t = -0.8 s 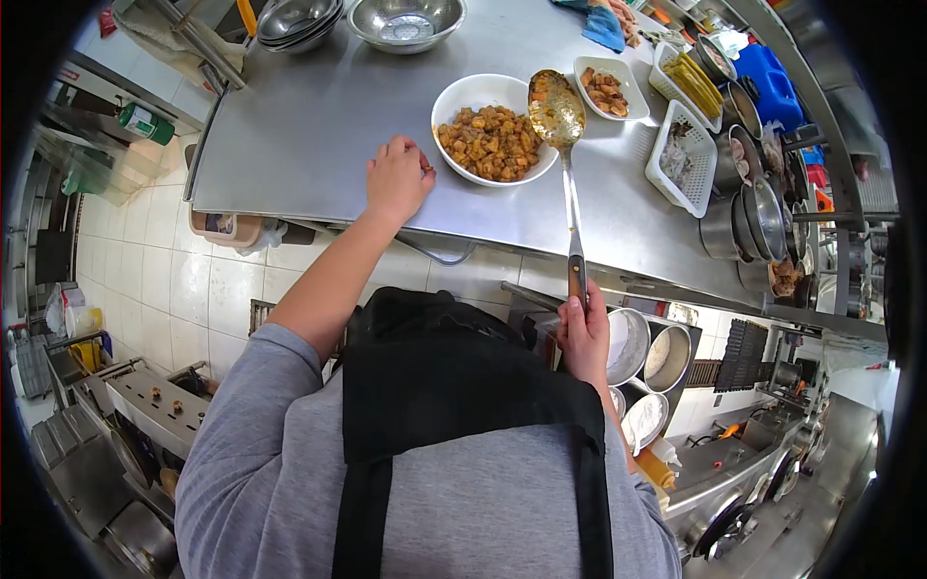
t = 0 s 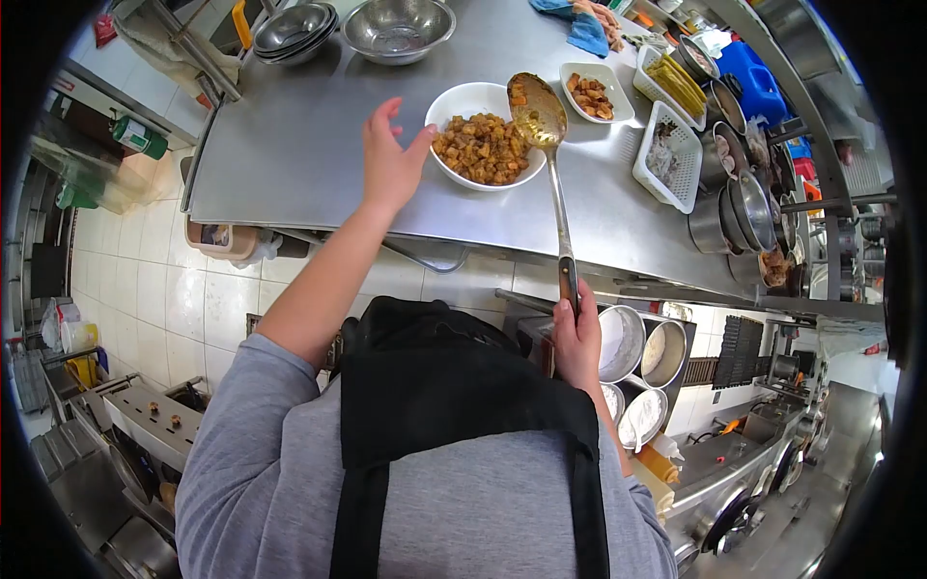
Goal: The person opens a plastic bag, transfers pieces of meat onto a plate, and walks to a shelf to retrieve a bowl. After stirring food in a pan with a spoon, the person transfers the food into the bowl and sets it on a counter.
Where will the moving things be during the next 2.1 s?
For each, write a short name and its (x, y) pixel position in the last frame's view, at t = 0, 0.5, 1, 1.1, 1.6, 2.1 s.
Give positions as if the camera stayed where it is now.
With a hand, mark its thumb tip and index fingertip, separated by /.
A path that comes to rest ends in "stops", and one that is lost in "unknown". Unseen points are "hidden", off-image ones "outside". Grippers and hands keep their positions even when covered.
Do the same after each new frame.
long metal serving spoon: (553, 174) (526, 197) (520, 230) (522, 235) (541, 267) (575, 251)
left hand: (433, 127)/(402, 101) (463, 158)/(432, 160) (463, 165)/(457, 153) (463, 166)/(458, 154) (463, 160)/(450, 154) (410, 153)/(386, 162)
right hand: (561, 297)/(566, 277) (536, 294)/(553, 273) (504, 314)/(520, 303) (504, 318)/(520, 307) (520, 351)/(537, 339) (569, 349)/(551, 339)

